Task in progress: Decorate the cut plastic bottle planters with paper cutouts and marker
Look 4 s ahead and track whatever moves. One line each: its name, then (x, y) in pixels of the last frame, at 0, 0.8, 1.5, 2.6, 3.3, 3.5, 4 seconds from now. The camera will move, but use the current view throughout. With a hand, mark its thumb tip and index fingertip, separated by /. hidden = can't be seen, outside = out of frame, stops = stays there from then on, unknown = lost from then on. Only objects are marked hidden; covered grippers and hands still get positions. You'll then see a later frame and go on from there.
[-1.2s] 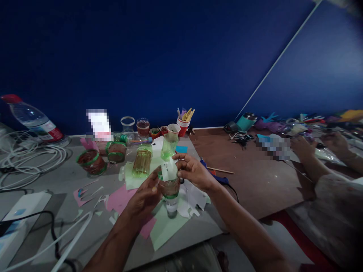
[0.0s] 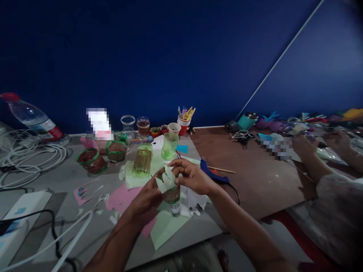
cut bottle planter with pale green paper crown: (171, 192) (181, 181) (177, 181) (177, 180) (173, 186) (173, 186) (174, 181)
left hand: (166, 187)/(169, 167) (160, 180)/(156, 177) (157, 173)/(160, 189) (163, 177)/(158, 166) (165, 177)/(165, 177) (165, 176)/(164, 176) (173, 184)/(175, 174)
right hand: (174, 181)/(169, 167) (191, 170)/(188, 156) (188, 168)/(186, 154) (186, 168)/(184, 154) (178, 176)/(175, 162) (178, 177)/(175, 163) (184, 171)/(181, 157)

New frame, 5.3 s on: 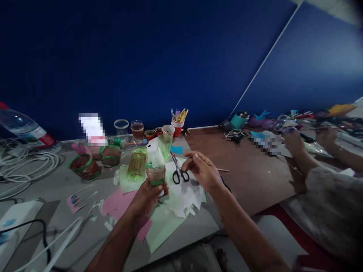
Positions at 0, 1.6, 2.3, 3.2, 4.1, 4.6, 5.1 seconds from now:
blue hot glue gun: hidden hidden (189, 193) (187, 191) (186, 193) (207, 172) (204, 171)
left hand: (164, 186)/(163, 177) (162, 184)/(154, 176) (161, 183)/(151, 174) (161, 184)/(151, 174) (160, 182)/(151, 173) (165, 185)/(163, 182) (163, 185)/(164, 178)

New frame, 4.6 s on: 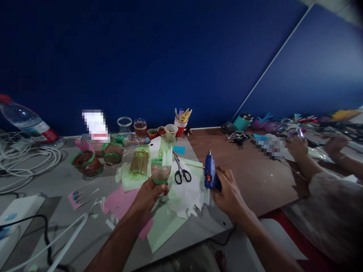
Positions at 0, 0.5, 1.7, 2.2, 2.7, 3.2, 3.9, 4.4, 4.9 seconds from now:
cut bottle planter with pale green paper crown: (161, 173) (163, 173) (166, 176) (164, 179) (164, 178) (164, 178) (164, 178) (166, 176) (172, 167)
left hand: (168, 185)/(165, 181) (166, 185)/(167, 178) (159, 182)/(158, 169) (156, 175)/(157, 170) (156, 174)/(157, 168) (158, 176)/(158, 168) (154, 175)/(157, 169) (160, 178)/(160, 167) (159, 177)/(156, 177)
right hand: (213, 187)/(211, 172) (211, 180)/(208, 171) (165, 188)/(169, 178) (163, 192)/(168, 181) (163, 191)/(167, 181) (163, 192)/(165, 178) (163, 192)/(164, 176) (164, 190)/(164, 175) (174, 176)/(169, 167)

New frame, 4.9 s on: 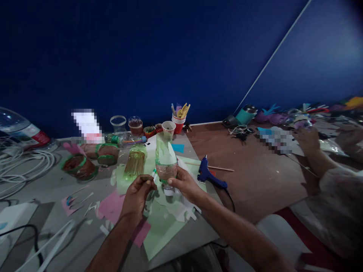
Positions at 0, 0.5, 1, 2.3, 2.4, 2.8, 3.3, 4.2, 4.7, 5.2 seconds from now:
cut bottle planter with pale green paper crown: (167, 170) (179, 161) (186, 156) (182, 163) (177, 166) (163, 165) (157, 169) (138, 165) (127, 164) (120, 163)
left hand: (153, 180)/(151, 180) (153, 180)/(152, 186) (152, 181)/(153, 184) (177, 214)/(172, 221) (170, 203)/(165, 215) (132, 176)/(128, 173) (154, 188)/(151, 173) (149, 180)/(148, 179) (140, 178)/(140, 180) (134, 176)/(133, 177)
right hand: (168, 180)/(164, 169) (181, 171)/(174, 159) (187, 167)/(179, 154) (184, 177)/(178, 160) (179, 179)/(174, 163) (163, 177)/(162, 161) (156, 183)/(159, 169) (156, 176)/(149, 175) (152, 186)/(151, 187) (160, 180)/(157, 178)

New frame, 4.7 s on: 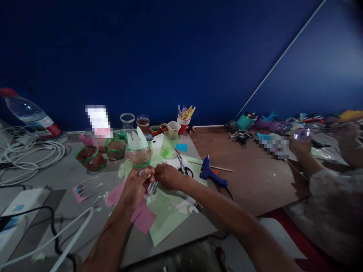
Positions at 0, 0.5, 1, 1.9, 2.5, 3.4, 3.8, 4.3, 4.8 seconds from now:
cut bottle planter with pale green paper crown: (140, 156) (134, 155) (142, 157) (155, 163) (148, 159) (150, 159) (122, 152) (123, 153) (126, 154)
white marker with green band: hidden hidden (187, 167) (196, 178) (195, 177) (196, 173) (188, 180) (175, 188) (163, 184)
left hand: (152, 169)/(150, 171) (146, 167)/(144, 168) (153, 169)/(150, 170) (162, 175)/(163, 175) (157, 172)/(160, 171) (159, 172)/(162, 176) (137, 163)/(141, 164) stops
right hand: (157, 180)/(156, 181) (166, 174)/(164, 172) (189, 170)/(193, 169) (184, 176)/(185, 184) (185, 173)/(184, 179) (185, 174)/(184, 176) (182, 180)/(176, 175) (179, 188)/(169, 180) (166, 183)/(159, 173)

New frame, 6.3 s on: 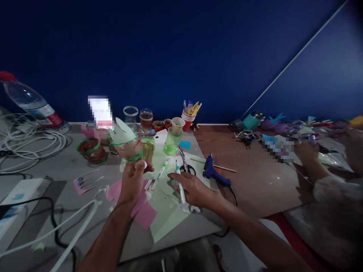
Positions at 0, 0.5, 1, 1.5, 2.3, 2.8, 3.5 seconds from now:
cut bottle planter with pale green paper crown: (127, 148) (142, 151) (144, 151) (164, 160) (175, 170) stops
white marker with green band: (180, 185) (201, 197) (177, 216) (192, 206) (193, 209) (192, 207) (198, 201)
left hand: (143, 160)/(144, 161) (153, 163)/(153, 167) (156, 164)/(157, 169) (169, 174)/(169, 176) (171, 190)/(168, 187) (170, 187)/(166, 185) (172, 185)/(171, 183)
right hand: (176, 188)/(168, 177) (193, 191)/(185, 182) (173, 226)/(162, 211) (188, 210)/(180, 198) (189, 214)/(181, 205) (188, 215)/(180, 203) (196, 206)/(186, 197)

